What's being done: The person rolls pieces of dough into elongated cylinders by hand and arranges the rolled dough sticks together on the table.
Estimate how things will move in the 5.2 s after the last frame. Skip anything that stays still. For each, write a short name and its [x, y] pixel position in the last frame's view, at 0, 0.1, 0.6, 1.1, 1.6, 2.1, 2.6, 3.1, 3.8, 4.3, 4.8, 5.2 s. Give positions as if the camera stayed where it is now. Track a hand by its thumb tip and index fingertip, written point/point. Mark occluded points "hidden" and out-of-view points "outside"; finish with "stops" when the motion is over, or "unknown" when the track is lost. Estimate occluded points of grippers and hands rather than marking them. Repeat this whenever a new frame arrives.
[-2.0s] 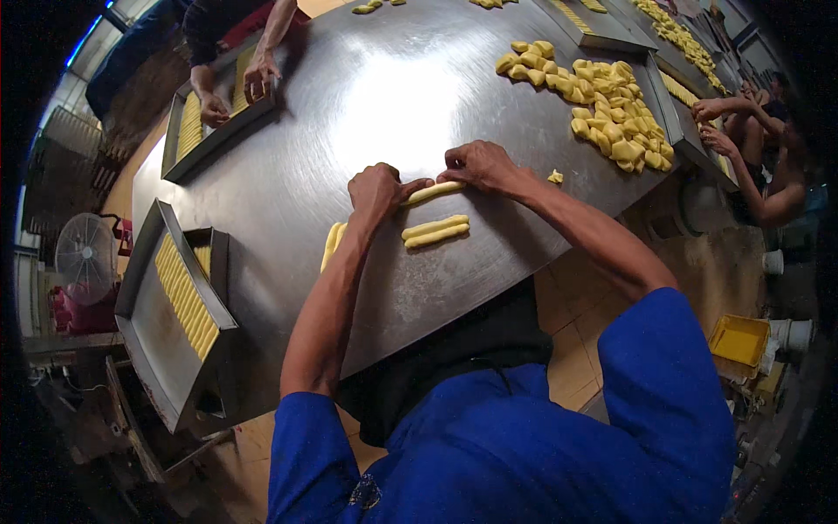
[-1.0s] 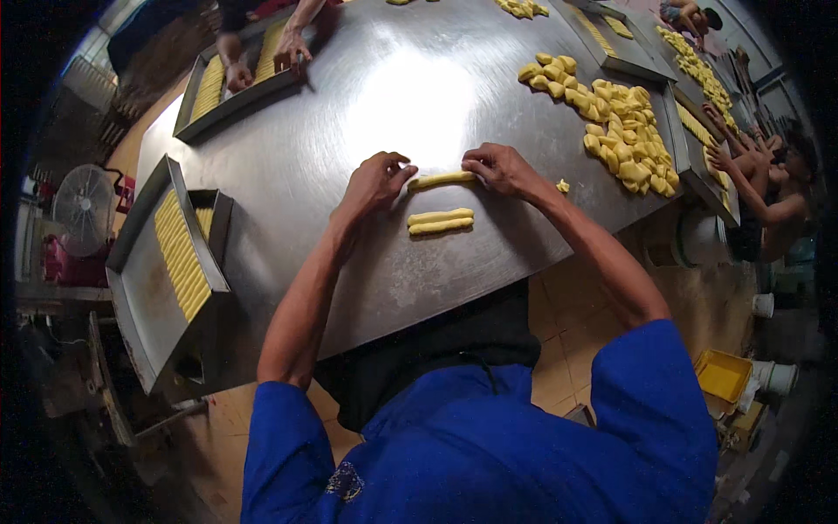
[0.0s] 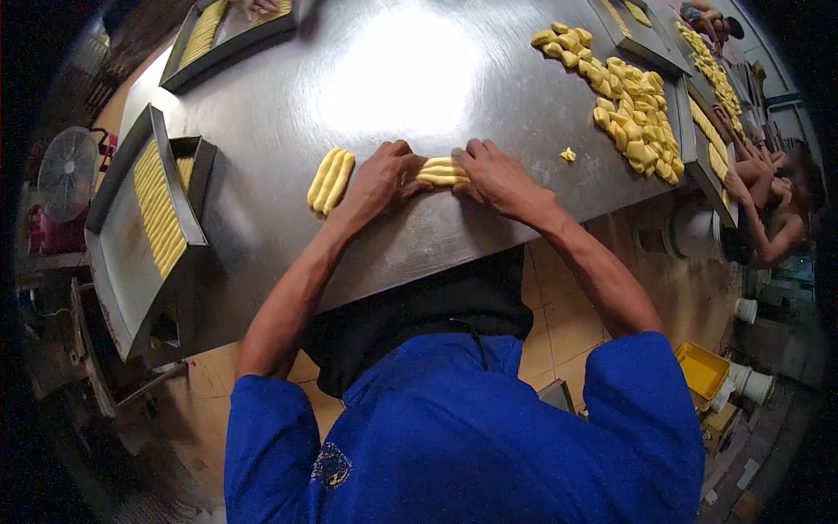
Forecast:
rolled dough stick: [441, 162] [445, 163] [341, 109] [295, 156] [286, 155] stops
pair of rolled dough sticks: [441, 176] [443, 176] [352, 120] [303, 162] stops
yellow dough piece: hidden hidden hidden hidden hidden hidden [444, 142] [428, 197] [455, 181] [459, 178] stops
left hand: [427, 184]/[423, 162] [428, 186]/[422, 165] [337, 284]/[355, 225] unknown
right hand: [467, 184]/[460, 159] [462, 183]/[458, 158] [343, 102]/[344, 103] [310, 169]/[279, 145] [472, 75]/[482, 73] [566, 48]/[559, 62] [453, 150]/[455, 136] [440, 186]/[433, 185] [477, 172]/[494, 164] [465, 173]/[487, 167] stops

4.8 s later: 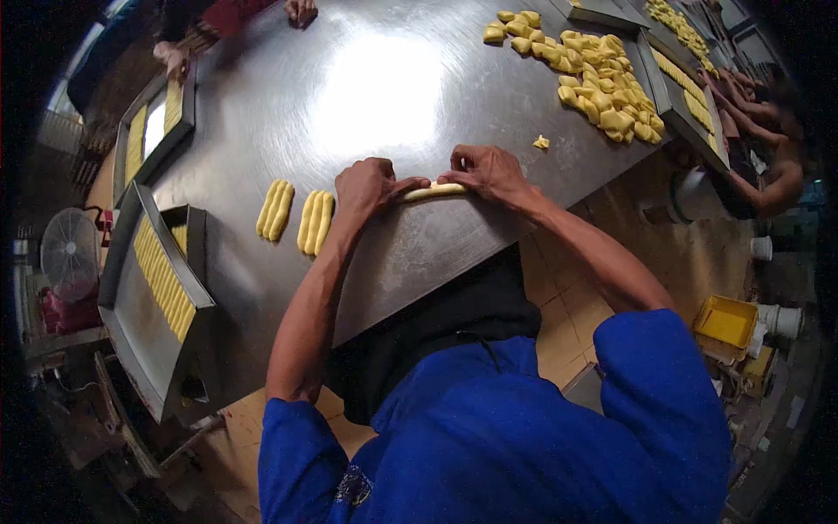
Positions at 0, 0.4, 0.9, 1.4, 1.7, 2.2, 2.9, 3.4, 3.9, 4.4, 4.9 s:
yellow dough piece: hidden hidden hidden [507, 38] [459, 67] [401, 151] [422, 151] [432, 163] [427, 166] [425, 167] [423, 160]
left hand: [427, 185]/[387, 187] [427, 184]/[386, 185] [420, 179]/[382, 184] [405, 167]/[380, 189] [406, 167]/[384, 182] [389, 154]/[402, 150] [413, 151]/[406, 155] [410, 167]/[384, 166] [414, 164]/[384, 167] [418, 160]/[381, 168] [414, 156]/[378, 165]
right hand: [441, 178]/[463, 170] [438, 181]/[460, 172] [440, 163]/[460, 162] [477, 35]/[483, 55] [453, 68]/[457, 70] [410, 162]/[405, 145] [419, 152]/[428, 138] [441, 151]/[462, 135] [435, 160]/[454, 138] [433, 156]/[453, 142] [430, 146]/[452, 137]

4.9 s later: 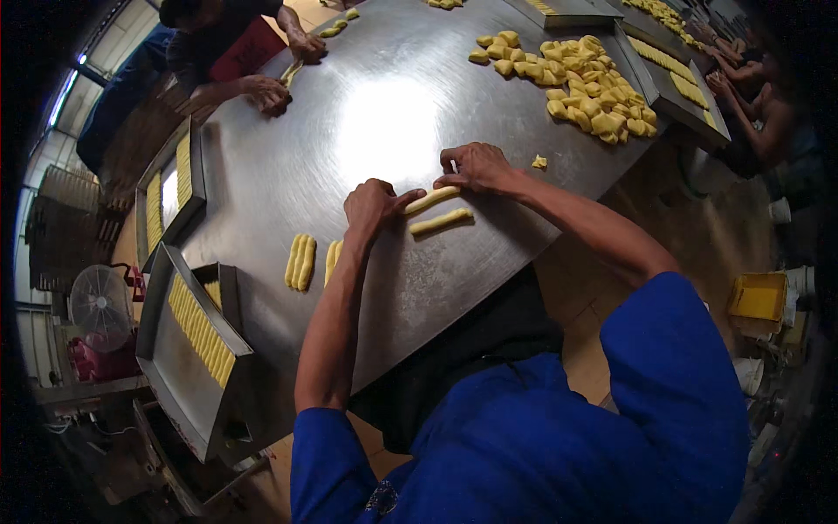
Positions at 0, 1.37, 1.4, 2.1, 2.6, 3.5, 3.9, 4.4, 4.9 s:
yellow dough piece: [431, 199] [425, 201] [431, 195] [429, 197] [426, 195] [435, 210] stops
left hand: [422, 197]/[390, 209] [416, 199]/[386, 215] [417, 203]/[388, 221] [417, 189]/[388, 207] [412, 194]/[385, 211] [413, 217]/[412, 202] [434, 234]/[418, 200] [461, 229]/[446, 202] [428, 206]/[414, 190]
right hand: [434, 185]/[455, 172] [443, 192]/[467, 185] [444, 199]/[469, 190] [429, 186]/[454, 172] [431, 184]/[455, 172] [463, 193]/[461, 193] [471, 211]/[463, 195] [498, 93]/[511, 96] [462, 104]/[467, 105]

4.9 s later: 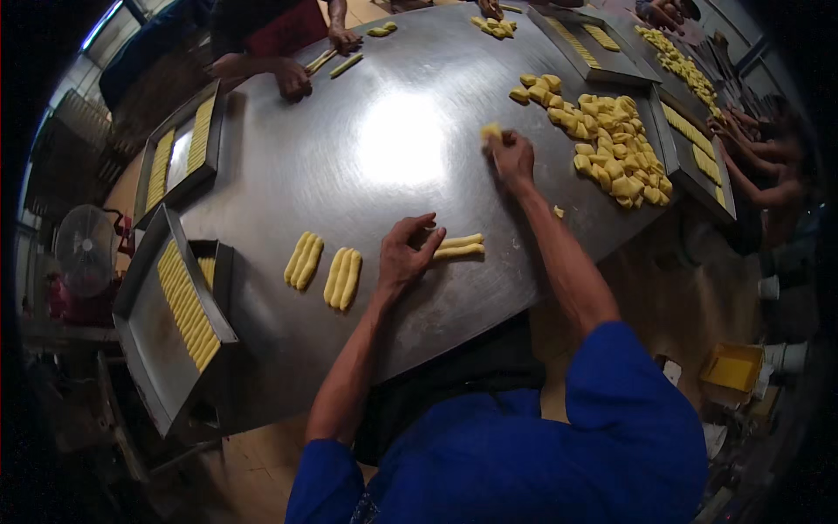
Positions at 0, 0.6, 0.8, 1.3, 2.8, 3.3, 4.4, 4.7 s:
yellow dough piece: [491, 132] [424, 212] [434, 217] [449, 218] [443, 210] [443, 211] [445, 232] [445, 232]
left hand: [439, 233]/[427, 214] [420, 213]/[431, 212] [426, 205]/[429, 201] [431, 217]/[404, 219] [439, 205]/[400, 213] [432, 207]/[400, 214] [436, 249]/[427, 222] [436, 257]/[430, 232]
right hand: [489, 137]/[493, 139] [438, 218]/[438, 201] [441, 213]/[435, 209] [460, 207]/[480, 197] [448, 198]/[468, 193] [448, 201]/[469, 194] [474, 236]/[467, 221] [465, 252]/[461, 225]

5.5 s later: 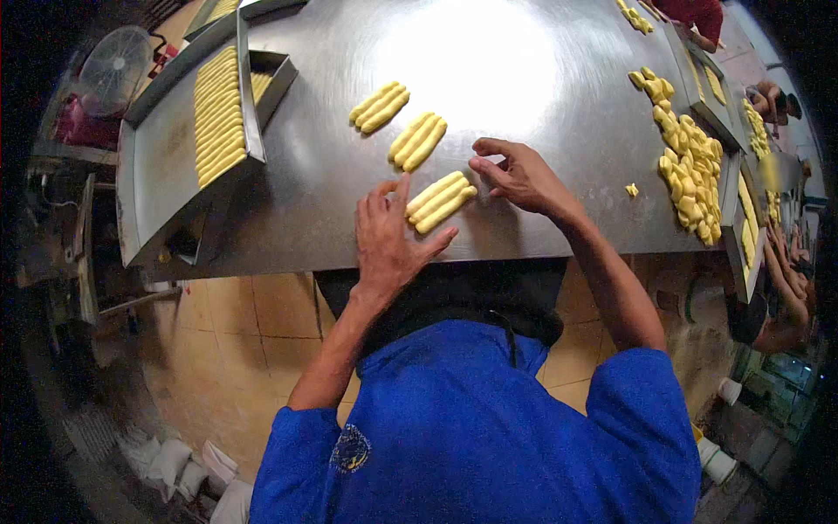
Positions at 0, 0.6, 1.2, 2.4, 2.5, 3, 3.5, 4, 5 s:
yellow dough piece: hidden hidden [557, 77] [526, 158] [533, 163] [531, 163] [538, 166] [535, 167] [543, 155]
left hand: [442, 228]/[404, 174] [408, 239]/[379, 203] [413, 203]/[393, 176] [507, 156]/[497, 143] [506, 158]/[490, 142] [505, 161]/[483, 147] [514, 157]/[483, 144] [517, 159]/[483, 142] [519, 149]/[474, 135]
right hand: [473, 162]/[477, 151] [614, 94]/[615, 110] [546, 83]/[547, 86] [525, 165]/[542, 155] [539, 170]/[561, 162] [534, 167]/[558, 162] [535, 165]/[553, 160] [530, 164]/[548, 162] [531, 148]/[547, 154]

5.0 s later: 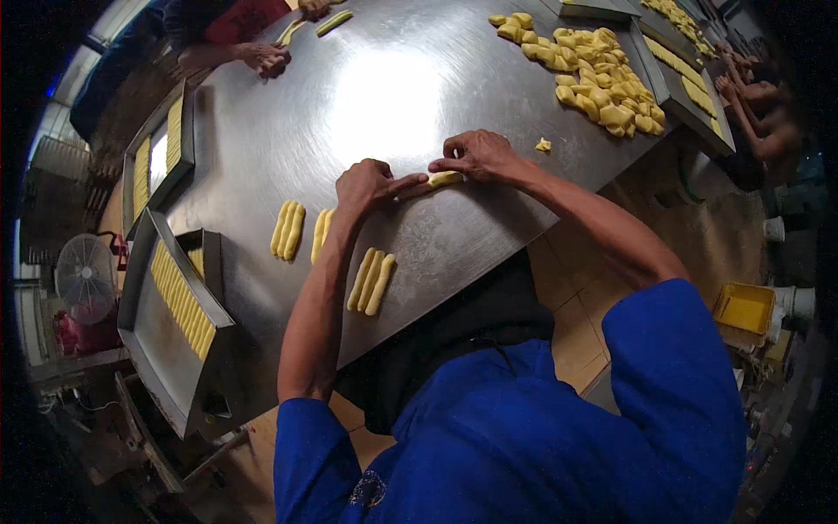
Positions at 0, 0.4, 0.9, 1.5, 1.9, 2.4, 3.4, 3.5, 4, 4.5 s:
yellow dough piece: hidden hidden hidden [414, 171] [422, 149] [429, 160] [425, 155] stops
left hand: [426, 181]/[385, 192] [411, 171]/[385, 187] [405, 161]/[397, 175] [403, 167]/[416, 170] [417, 148]/[417, 148] [412, 158]/[388, 161] [423, 148]/[381, 160] [423, 147]/[381, 160] [418, 147]/[378, 157] [414, 147]/[377, 157]
right hand: [436, 173]/[458, 164] [440, 156]/[457, 158] [559, 87]/[561, 75] [419, 173]/[414, 154] [420, 150]/[421, 140] [444, 146]/[461, 132] [433, 144]/[454, 131] stops

